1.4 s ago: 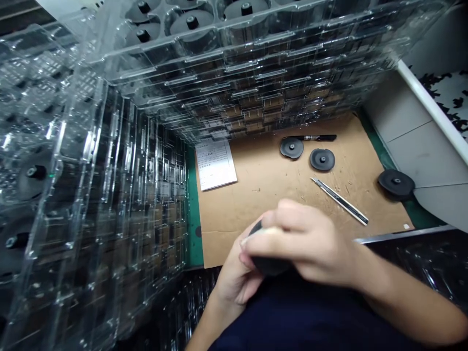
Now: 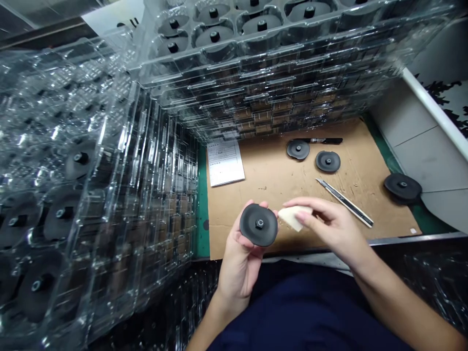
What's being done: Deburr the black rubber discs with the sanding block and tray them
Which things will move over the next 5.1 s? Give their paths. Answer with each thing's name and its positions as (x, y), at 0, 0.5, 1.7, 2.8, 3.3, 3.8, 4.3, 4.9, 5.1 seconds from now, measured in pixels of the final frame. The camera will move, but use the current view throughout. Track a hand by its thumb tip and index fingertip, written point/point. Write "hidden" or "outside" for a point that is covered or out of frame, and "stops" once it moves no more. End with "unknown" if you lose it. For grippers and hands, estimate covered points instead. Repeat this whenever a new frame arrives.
black rubber disc: (259, 224) (264, 220) (267, 235) hidden (258, 227) (256, 233) (262, 235) (270, 238) (272, 239)
cream triangular sanding block: (293, 216) (263, 223) (292, 201) (241, 218) (292, 205) (254, 215) (278, 222) (291, 226) (303, 206)
left hand: (247, 233)/(252, 205) (260, 226)/(258, 205) (250, 242)/(269, 209) unknown
right hand: (292, 215)/(282, 209) (280, 232)/(262, 216) (298, 202)/(284, 196) (270, 221)/(248, 218) (295, 208)/(286, 203) (268, 238)/(250, 225) (283, 237)/(259, 237) (294, 221)/(284, 218) (302, 216)/(291, 209)

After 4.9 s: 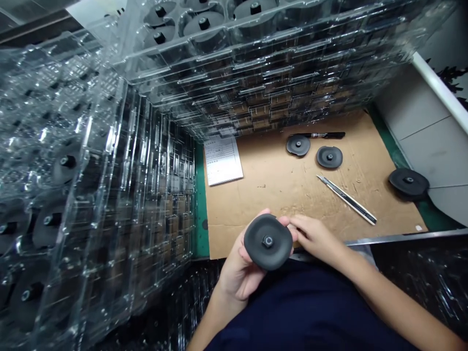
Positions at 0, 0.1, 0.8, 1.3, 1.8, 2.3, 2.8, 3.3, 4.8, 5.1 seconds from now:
black rubber disc: (268, 242) (270, 242) (267, 243) (255, 241) (255, 241) (268, 238) (267, 235) (283, 249) (259, 238) (263, 240)
cream triangular sanding block: (291, 227) (301, 206) (292, 206) (287, 226) (279, 237) (306, 222) (302, 209) (293, 218) stops
silver utility knife: (347, 200) (347, 200) (347, 200) (347, 200) (347, 200) (347, 200) (347, 200) (345, 198) (324, 260) (343, 215)
left hand: (252, 248)/(268, 215) (253, 249)/(270, 215) (256, 248)/(260, 215) (238, 255)/(249, 218) (252, 252)/(249, 217) (266, 255)/(260, 213) (253, 246)/(261, 213) (291, 267)/(255, 226) (279, 246)/(227, 235) (285, 251)/(227, 223)
right hand: (295, 220)/(285, 217) (303, 216)/(292, 209) (296, 220)/(281, 207) (293, 220)/(283, 215) (285, 245)/(263, 238) (312, 219)/(303, 212) (301, 214)/(289, 206) (338, 199)/(341, 185) (326, 266)/(308, 250) (336, 214)/(331, 201)

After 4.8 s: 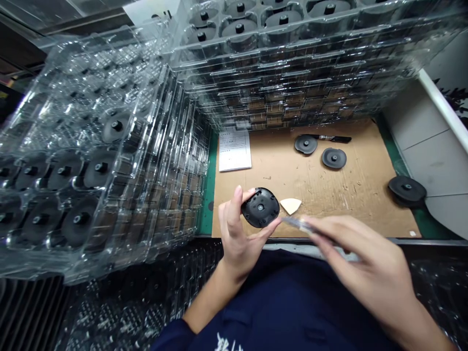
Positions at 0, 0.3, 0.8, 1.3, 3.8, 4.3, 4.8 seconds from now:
black rubber disc: (260, 208) (264, 209) (293, 227) (299, 242) hidden (73, 129) (73, 129)
black rubber disc: hidden hidden hidden hidden hidden outside (326, 229)
silver utility knife: (314, 230) (338, 206) (346, 203) stops
left hand: (276, 223)/(237, 193) (281, 226)/(236, 187) (313, 250)/(280, 182) (316, 269)/(292, 193) unknown
right hand: (315, 238)/(302, 221) (332, 206)/(328, 194) (323, 232)/(309, 205) (321, 252)/(301, 225) (455, 119)/(429, 121) unknown

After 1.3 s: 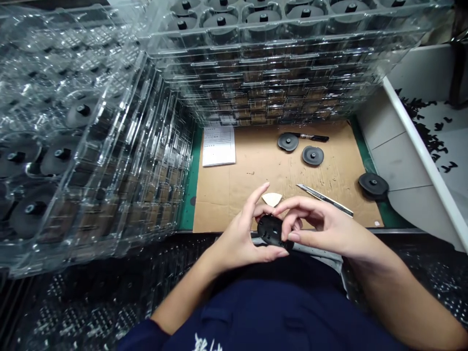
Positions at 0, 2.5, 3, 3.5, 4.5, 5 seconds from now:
black rubber disc: (274, 233) hidden (35, 114) stops
black rubber disc: hidden hidden (458, 132) (298, 220) (237, 180) (238, 181)
cream triangular sanding block: (272, 199) (272, 199) (272, 199) (272, 199) (266, 185) (240, 188)
right hand: (289, 239)/(274, 215) (404, 121)/(385, 122) unknown

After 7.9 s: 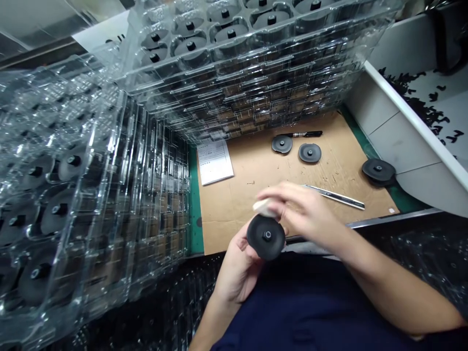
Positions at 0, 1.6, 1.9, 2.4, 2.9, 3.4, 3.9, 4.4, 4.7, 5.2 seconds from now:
black rubber disc: (266, 236) (258, 238) (245, 230) (255, 237) (263, 242) (260, 241) (252, 241) (245, 240) (245, 239) (240, 240)
cream triangular sanding block: (264, 207) (255, 255) (250, 243) (243, 223) (254, 207) (289, 216) (230, 257) (270, 197) (276, 210) (220, 215)
left hand: (265, 246)/(266, 217) (263, 247)/(252, 213) (243, 236)/(240, 207) unknown
right hand: (273, 211)/(257, 207) (268, 252)/(251, 246) (277, 251)/(258, 241) (257, 234)/(242, 231) (263, 217)/(250, 211) (291, 217)/(283, 213) (256, 248)/(238, 249) (272, 205)/(263, 202) (278, 211)/(270, 206) (248, 227)/(229, 219)

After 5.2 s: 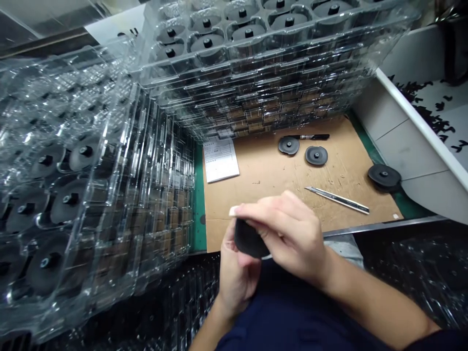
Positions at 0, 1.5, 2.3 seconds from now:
black rubber disc: (252, 237) (233, 239) (264, 220)
cream triangular sanding block: (235, 211) (268, 209) (270, 202)
left hand: (254, 251)/(242, 210) (212, 245)/(232, 215) (251, 217)/(262, 229)
right hand: (263, 224)/(244, 215) (285, 215)/(275, 209) (283, 214)/(283, 238)

